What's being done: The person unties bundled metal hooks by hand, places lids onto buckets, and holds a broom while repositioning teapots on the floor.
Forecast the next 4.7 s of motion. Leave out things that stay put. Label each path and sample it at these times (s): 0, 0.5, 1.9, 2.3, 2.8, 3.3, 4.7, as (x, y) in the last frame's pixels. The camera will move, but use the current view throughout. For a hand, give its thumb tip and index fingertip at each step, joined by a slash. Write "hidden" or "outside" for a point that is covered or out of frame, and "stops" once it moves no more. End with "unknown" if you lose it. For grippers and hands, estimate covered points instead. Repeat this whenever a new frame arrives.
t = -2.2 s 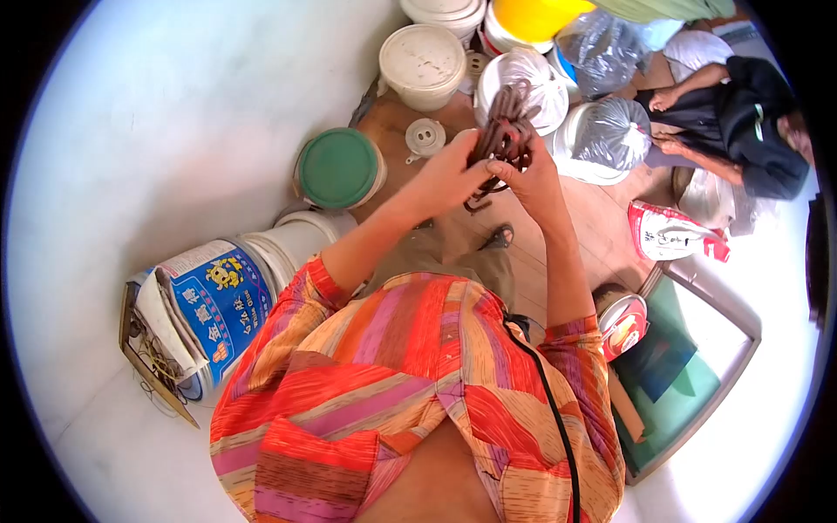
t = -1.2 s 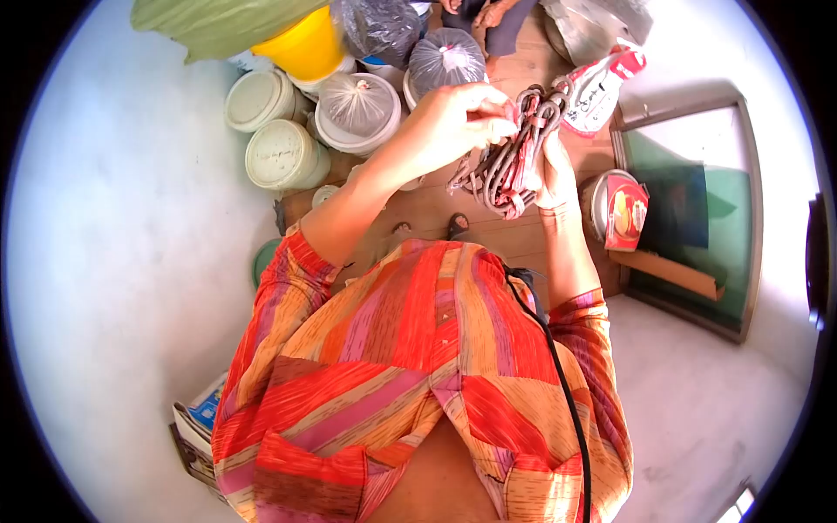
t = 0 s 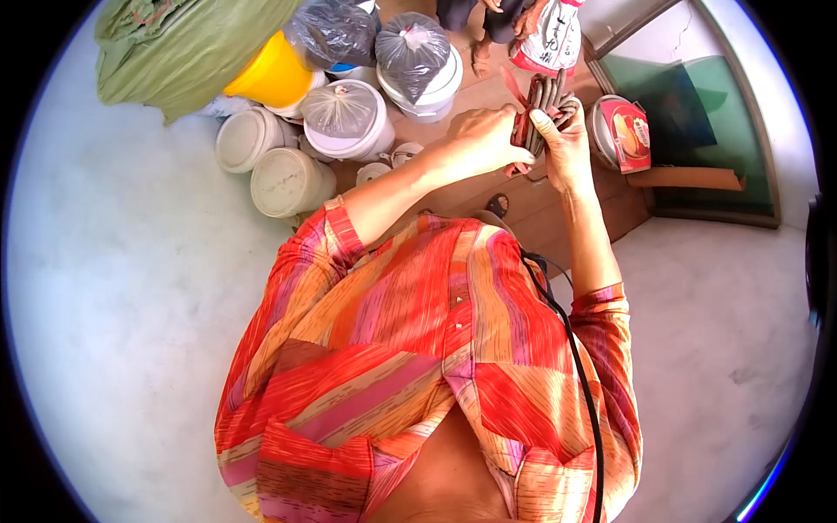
bundle of rusty metal hooks: (540, 115) (550, 133) (682, 362) (635, 287) (556, 160) (547, 167) (543, 141)
short red plastic string: (517, 98) (544, 105) (473, 105) (469, 117) hidden hidden hidden
long red plastic string: hidden hidden (705, 388) (618, 250) (550, 145) (544, 137) (554, 131)
left hand: (525, 152)/(505, 134) (539, 95)/(538, 100) (450, 125)/(449, 124) (450, 135)/(445, 125) (539, 138)/(544, 124) (533, 117)/(537, 114) (548, 122)/(551, 115)
right hand: (536, 113)/(555, 105) (560, 132)/(567, 114) (714, 371)/(713, 366) (658, 272)/(659, 259) (567, 150)/(557, 133) (569, 145)/(554, 132) (546, 131)/(561, 121)

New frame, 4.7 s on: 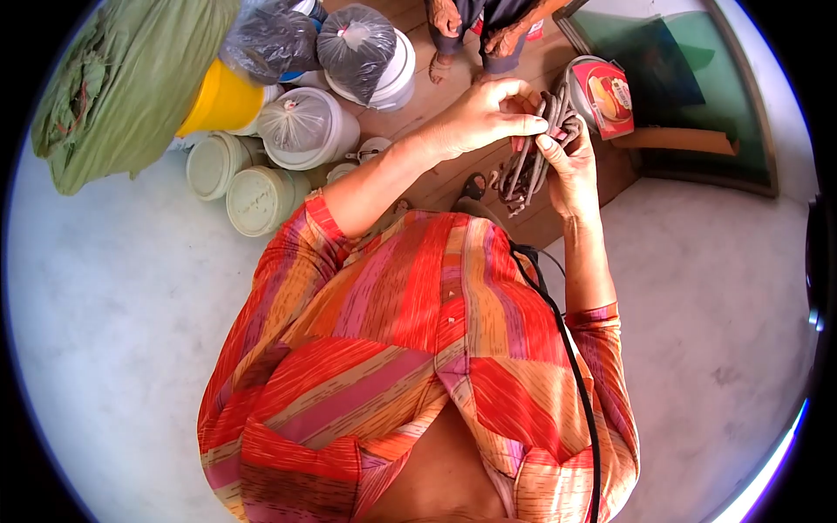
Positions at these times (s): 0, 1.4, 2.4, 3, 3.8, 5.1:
bundle of rusty metal hooks: (539, 146) (507, 130) (497, 141) (515, 141) (502, 135) (486, 155)
long red plastic string: (549, 133) hidden hidden hidden (529, 184) (526, 174)
left hand: (541, 124)/(544, 113) (511, 144)/(525, 114) (504, 124)/(513, 115) (517, 127)/(531, 111) (519, 138)/(520, 131) (507, 149)/(514, 145)
right hand: (540, 136)/(557, 120) (532, 138)/(535, 121) (516, 147)/(520, 144) (529, 134)/(525, 120) (534, 130)/(524, 123) (532, 125)/(532, 120)

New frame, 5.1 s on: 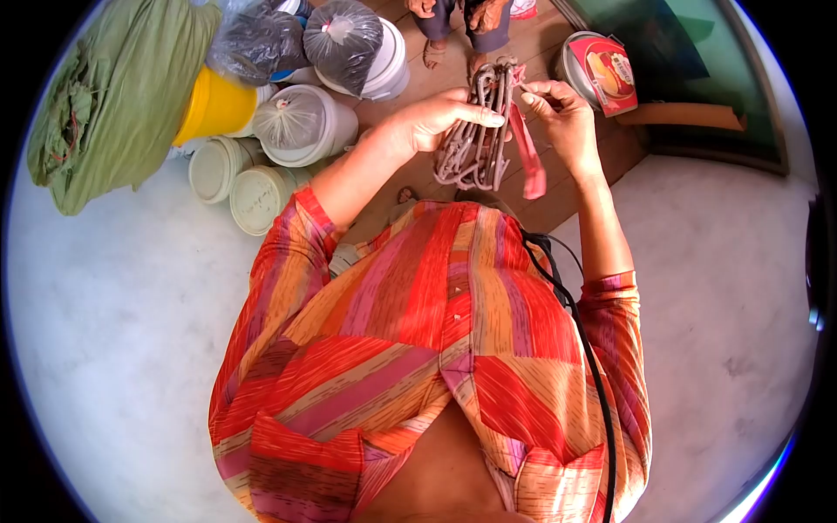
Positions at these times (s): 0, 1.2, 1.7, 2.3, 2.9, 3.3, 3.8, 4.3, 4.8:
bundle of rusty metal hooks: (479, 128) (457, 112) (477, 99) (461, 107) (466, 101) (465, 101) (472, 90) (469, 94) (481, 88)
long red plastic string: (526, 146) (487, 67) (508, 47) (500, 71) (507, 73) (508, 86) (504, 62) (504, 87) (500, 88)
left hand: (500, 119)/(508, 116) (469, 76)/(497, 75) (484, 76)/(503, 64) (480, 78)/(493, 79) (487, 72)/(502, 73) (481, 69)/(500, 75) (484, 49)/(500, 55) (492, 66)/(495, 70) (498, 62)/(505, 67)
right hand: (526, 94)/(526, 89) (502, 100)/(505, 90) (493, 108)/(497, 94) (529, 87)/(529, 73) (536, 78)/(529, 73) (542, 86)/(544, 76) (522, 87)/(528, 73) (534, 89)/(537, 79) (508, 96)/(506, 83)

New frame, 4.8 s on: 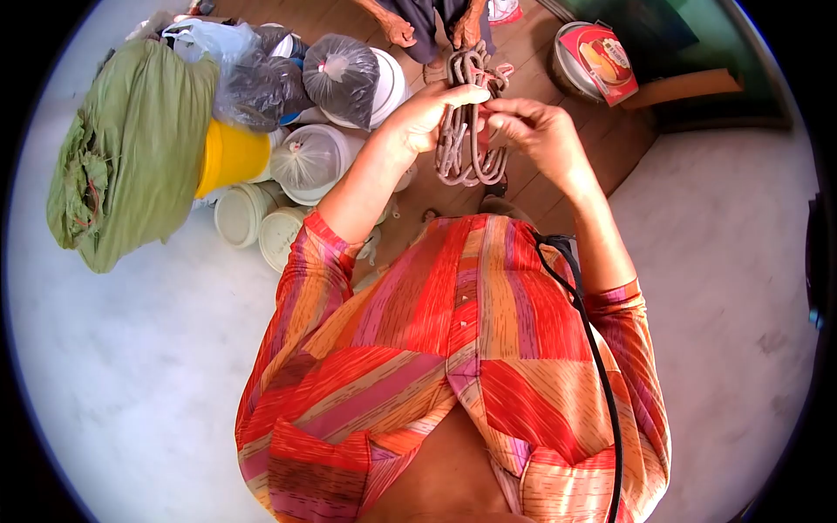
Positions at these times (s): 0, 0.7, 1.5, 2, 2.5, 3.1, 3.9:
bundle of rusty metal hooks: (469, 118) (475, 126) (451, 108) (462, 104) (484, 96) (520, 112) (503, 143)
long red plastic string: (487, 115) (494, 106) (490, 126) (507, 107) (521, 114) (553, 111) (524, 142)
left hand: (480, 91)/(489, 92) (485, 99)/(496, 95) (469, 97)/(471, 89) (476, 115)/(476, 103) (498, 98)/(501, 96) (530, 114)/(532, 117) (499, 137)/(498, 130)
right hand: (495, 123)/(492, 109) (495, 112)/(491, 116) (516, 191)/(517, 195) (508, 104)/(500, 99) (509, 109)/(508, 94) (539, 111)/(534, 110) (515, 139)/(512, 140)

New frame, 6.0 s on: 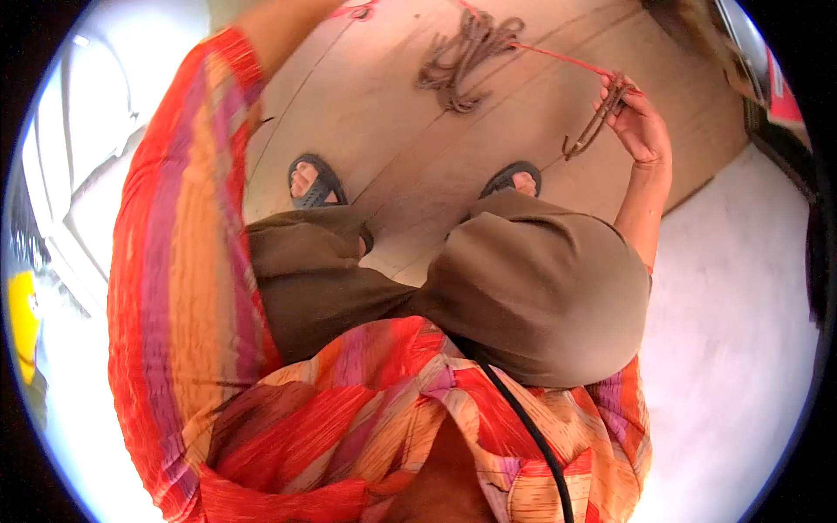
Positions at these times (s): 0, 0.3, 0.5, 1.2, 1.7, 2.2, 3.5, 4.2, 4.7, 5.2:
single rusty metal hook: hidden hidden (626, 171) (617, 169) (565, 134) (686, 109) hidden hidden hidden hidden
single rusty metal hook: hidden hidden (625, 174) (608, 178) (538, 125) (555, 165) hidden hidden hidden hidden

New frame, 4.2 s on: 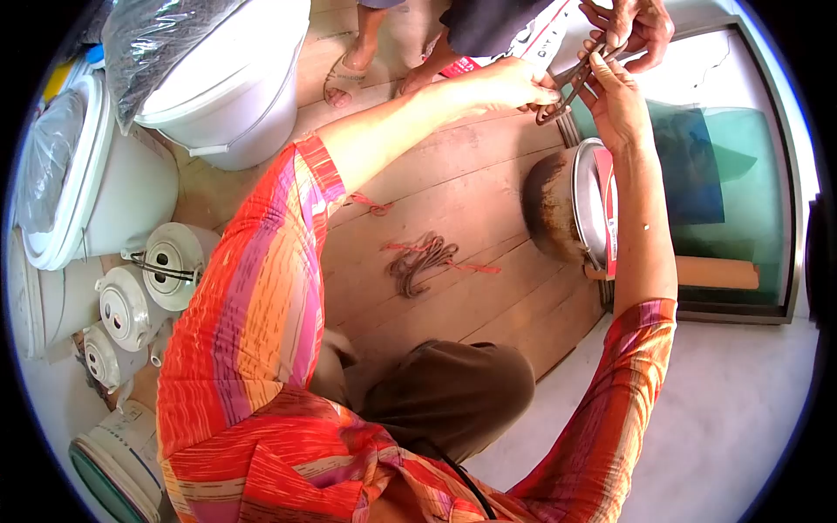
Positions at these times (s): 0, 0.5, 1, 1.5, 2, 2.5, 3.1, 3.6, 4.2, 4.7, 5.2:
bundle of rusty metal hooks: (420, 264) (420, 264) (420, 264) (425, 256) (443, 254) (480, 239) (475, 241) (473, 238) (464, 245) (467, 240) (469, 240)
long red plastic string: (458, 264) (458, 264) (458, 264) (462, 259) (489, 238) (526, 218) (507, 228) (473, 247) (482, 256) (487, 238) (481, 234)
single rusty metal hook: (582, 72) (619, 56) hidden hidden hidden hidden hidden hidden hidden hidden hidden
single rusty metal hook: (565, 92) (612, 59) hidden hidden hidden hidden hidden hidden hidden hidden hidden
left hand: (559, 98)/(555, 103) (575, 39)/(581, 54) (451, 173)/(455, 177) (423, 247)/(409, 238) (461, 229)/(453, 228) (498, 231)/(492, 227) (501, 225)/(491, 223) (493, 207)/(498, 208) (486, 239)/(488, 241) (486, 221)/(481, 219) (479, 214)/(474, 214)
right hand: (598, 55)/(585, 47) (643, 51)/(626, 36) (465, 307)/(459, 311) (458, 260)/(453, 259) (470, 248)/(464, 244) (499, 233)/(490, 231) (500, 228)/(488, 230) (495, 240)/(490, 231) (496, 245)/(497, 238) (500, 242)/(497, 234) (512, 248)/(507, 244)

